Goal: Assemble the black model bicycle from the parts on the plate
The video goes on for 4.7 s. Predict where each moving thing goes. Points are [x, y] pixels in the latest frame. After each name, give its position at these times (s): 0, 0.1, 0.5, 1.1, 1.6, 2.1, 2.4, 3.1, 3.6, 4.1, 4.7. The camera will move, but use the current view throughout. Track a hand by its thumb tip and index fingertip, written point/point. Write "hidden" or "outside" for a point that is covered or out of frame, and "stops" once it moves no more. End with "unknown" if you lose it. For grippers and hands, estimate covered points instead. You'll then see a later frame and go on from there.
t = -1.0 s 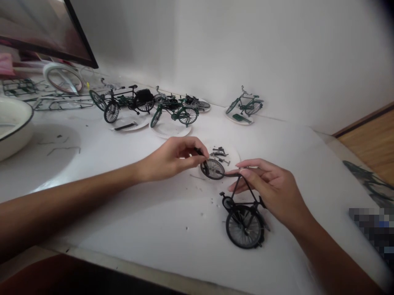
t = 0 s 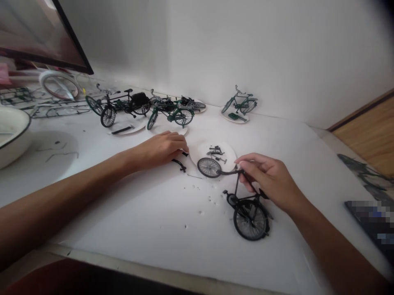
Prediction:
black model bicycle frame with rear wheel: [247, 203] [258, 192] [293, 204] [290, 201] [291, 201] [280, 196] [246, 196] [230, 201] [228, 202] [229, 203] [230, 205]
curved black mudguard: [179, 164] [179, 164] [179, 164] [179, 164] [179, 164] [181, 175] [202, 163] [216, 184] [220, 192] [223, 191] [223, 196]
small black flap piece with wire stay: [185, 154] [185, 154] [186, 153] [179, 150] [174, 148] stops
left hand: [182, 150]/[188, 153] [182, 152]/[189, 154] [184, 152]/[189, 150] [187, 165]/[203, 161] [169, 139]/[175, 143] [178, 168]/[177, 171] [197, 165]/[197, 163] [216, 184]/[214, 176] [221, 191]/[216, 186] [224, 191]/[221, 192] [223, 195]/[220, 200]
right hand: [240, 159]/[238, 164] [255, 150]/[250, 156] [265, 159]/[258, 168] [257, 166]/[251, 165] [256, 166]/[249, 166] [260, 160]/[257, 173] [259, 169]/[251, 169] [244, 196]/[241, 184] [238, 205]/[238, 192] [240, 201]/[239, 194] [240, 205]/[239, 197]

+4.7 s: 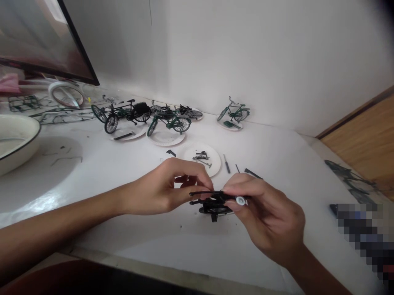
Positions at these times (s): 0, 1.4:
left hand: [212, 194]/[211, 199] [216, 200]/[211, 208]

